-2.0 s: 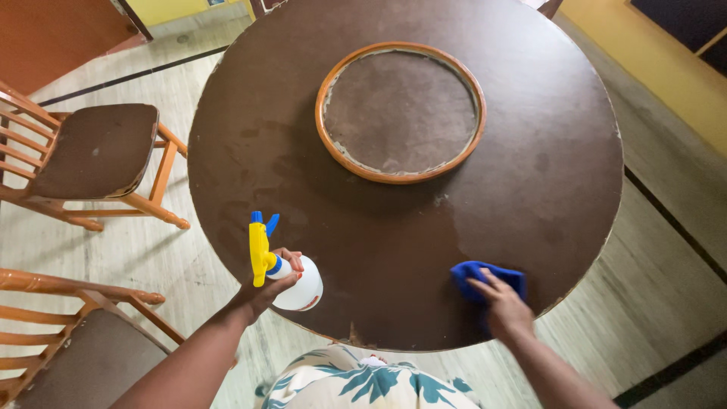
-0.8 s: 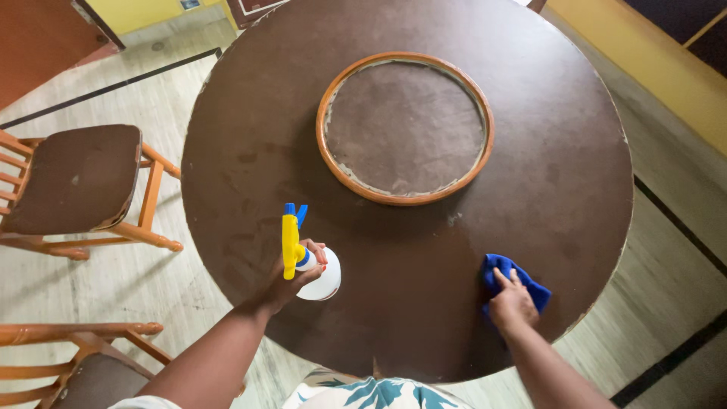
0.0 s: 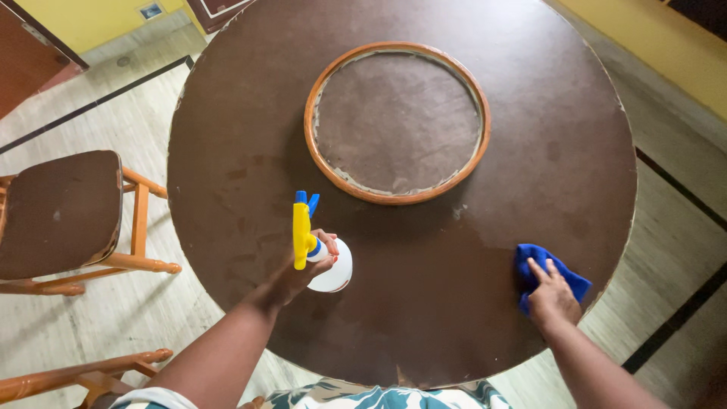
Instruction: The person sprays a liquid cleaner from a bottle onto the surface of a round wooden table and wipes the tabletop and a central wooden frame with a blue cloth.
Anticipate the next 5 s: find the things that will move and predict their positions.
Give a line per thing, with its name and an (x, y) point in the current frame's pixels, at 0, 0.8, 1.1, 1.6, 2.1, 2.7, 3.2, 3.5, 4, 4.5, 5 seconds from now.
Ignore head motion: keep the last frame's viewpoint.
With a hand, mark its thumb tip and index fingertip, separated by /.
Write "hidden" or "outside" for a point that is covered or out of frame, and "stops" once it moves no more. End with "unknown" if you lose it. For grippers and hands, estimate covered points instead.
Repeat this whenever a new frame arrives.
white spray bottle with yellow and blue nozzle: (319, 253) (327, 262) (345, 277) (375, 292) (378, 287) stops
blue cloth: (549, 276) (493, 263) (538, 253) (477, 270) (507, 229) (528, 200) (461, 253) (486, 205) (502, 231) (545, 251) (543, 250)
left hand: (336, 261)/(333, 255) (342, 268)/(337, 263) (361, 286)/(354, 279) (392, 296)/(384, 287) (395, 292)/(387, 284) (394, 288)/(386, 282) stops
right hand: (537, 294)/(529, 258) (499, 279)/(470, 258) (532, 269)/(513, 240) (481, 288)/(450, 274) (507, 244)/(484, 226) (525, 216)/(500, 198) (463, 270)/(431, 263) (490, 218)/(460, 207) (506, 249)/(473, 237) (551, 267)/(519, 249) (530, 269)/(512, 244)

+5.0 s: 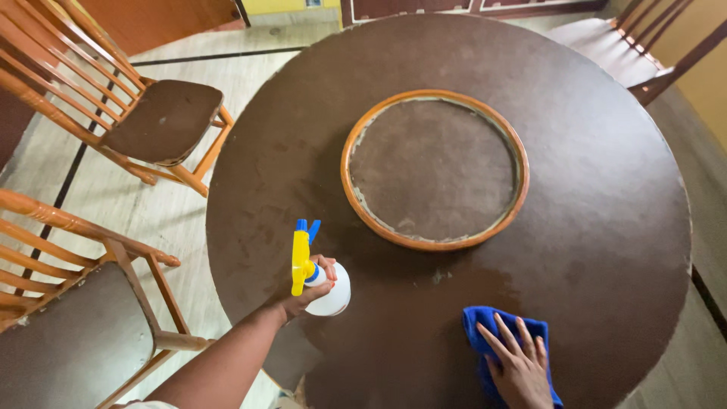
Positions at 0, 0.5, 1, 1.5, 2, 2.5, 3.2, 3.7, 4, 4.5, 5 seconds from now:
white spray bottle with yellow and blue nozzle: (319, 278) (326, 263) (342, 238) (349, 225) (356, 219) (361, 229) (336, 210) (332, 186) (313, 159) (299, 161) (299, 161)
blue cloth: (509, 347) (473, 290) (471, 277) (473, 278) (474, 276) (472, 276) (473, 277) (474, 274) (472, 274) (468, 271) (473, 277)
left hand: (334, 288)/(329, 279) (335, 275)/(333, 258) (359, 252)/(345, 197) (369, 210)/(372, 197) (379, 188)/(379, 180) (385, 210)/(383, 196) (358, 179)/(352, 169) (348, 160)/(341, 146) (322, 161)/(309, 129) (365, 246)/(354, 218) (369, 240)/(372, 209)
right hand: (487, 358)/(481, 323) (446, 274)/(461, 253) (447, 280)/(461, 259) (450, 283)/(462, 262) (450, 282)/(460, 262) (446, 281)/(458, 262) (451, 279)/(460, 265) (450, 277)/(461, 266) (451, 275)/(460, 264) (446, 273)/(457, 260) (455, 281)/(462, 265)

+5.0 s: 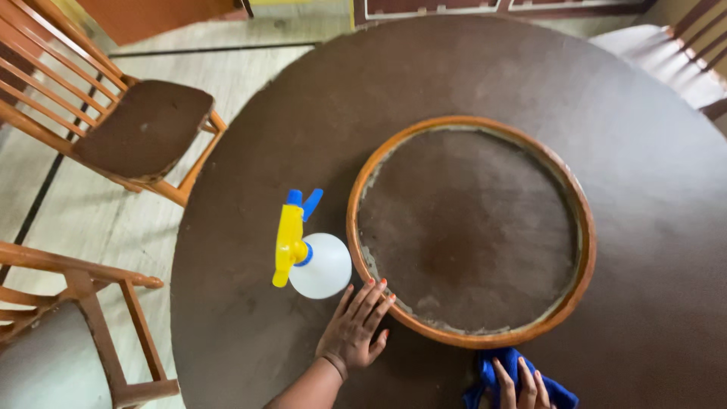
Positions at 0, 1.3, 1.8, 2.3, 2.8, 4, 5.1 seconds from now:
blue cloth: (517, 384) (501, 263) (457, 302) (443, 291) (461, 308) (404, 247) (411, 242)
left hand: (385, 332)/(391, 293) (375, 337)/(384, 299) (376, 336)/(382, 299) (375, 336)/(373, 291) (374, 334)/(376, 292) (371, 336)/(373, 296) (375, 340)/(378, 300)
right hand: (493, 386)/(501, 363) (476, 258)/(465, 233) (432, 325)/(408, 307) (396, 309)/(389, 291) (429, 328)/(404, 302) (377, 258)/(356, 239) (385, 270)/(362, 263)

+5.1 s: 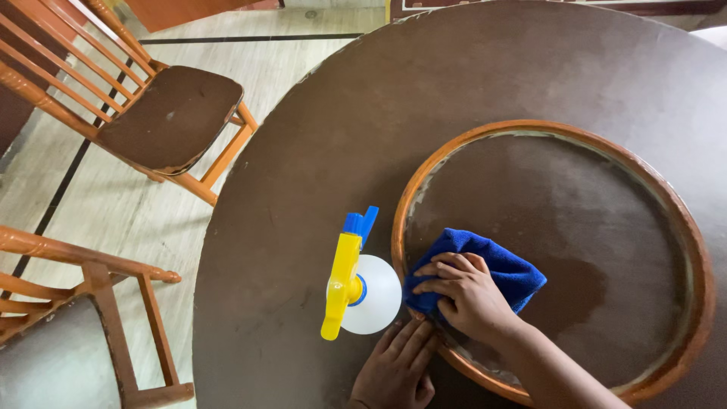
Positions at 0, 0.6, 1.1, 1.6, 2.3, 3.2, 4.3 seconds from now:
blue cloth: (476, 273) (457, 221) (459, 227) (470, 203) (487, 181) (513, 160) (541, 189)
left hand: (425, 378)/(430, 333) (419, 374)/(429, 331) (427, 370)/(433, 336) (423, 369)/(429, 337) (427, 361)/(431, 334) stops
right hand: (443, 302)/(417, 291) (424, 233)/(408, 219) (429, 251)/(406, 242) (436, 216)/(417, 200) (456, 193)/(430, 169) (480, 167)/(460, 143) (504, 196)/(486, 172)

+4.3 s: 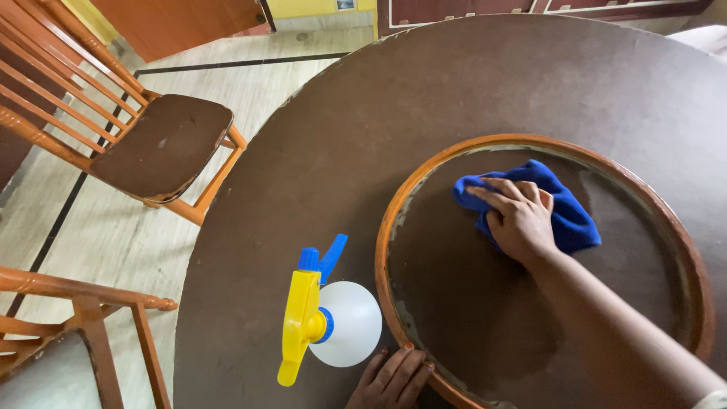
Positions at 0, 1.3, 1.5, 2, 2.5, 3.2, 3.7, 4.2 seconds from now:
blue cloth: (529, 206) (580, 262) (562, 285) (595, 277) (645, 236) (647, 320) (615, 362) (543, 362)
left hand: (418, 386)/(425, 363) (419, 397)/(423, 353) (418, 399)/(423, 354) stops
right hand: (492, 214)/(472, 190) (532, 256)/(529, 223) (515, 287)/(505, 253) (555, 280)/(537, 247) (597, 226)/(601, 188) (583, 311)/(609, 268) (541, 357)/(569, 309) (487, 379)/(479, 334)

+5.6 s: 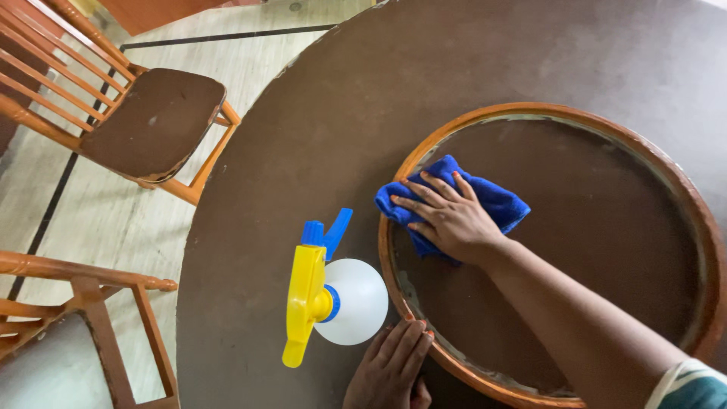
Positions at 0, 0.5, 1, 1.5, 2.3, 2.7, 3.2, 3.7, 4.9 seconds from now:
blue cloth: (450, 207) (518, 151) (578, 161) (611, 216) (572, 334) (557, 372) (556, 406) (648, 391) (683, 205)
right hand: (410, 229)/(396, 197) (468, 159)/(464, 127) (526, 164)/(531, 127) (554, 215)/(569, 174) (503, 333)/(524, 288) (499, 373)/(499, 327) outside/(506, 374) (591, 388)/(605, 347) (651, 194)/(656, 164)

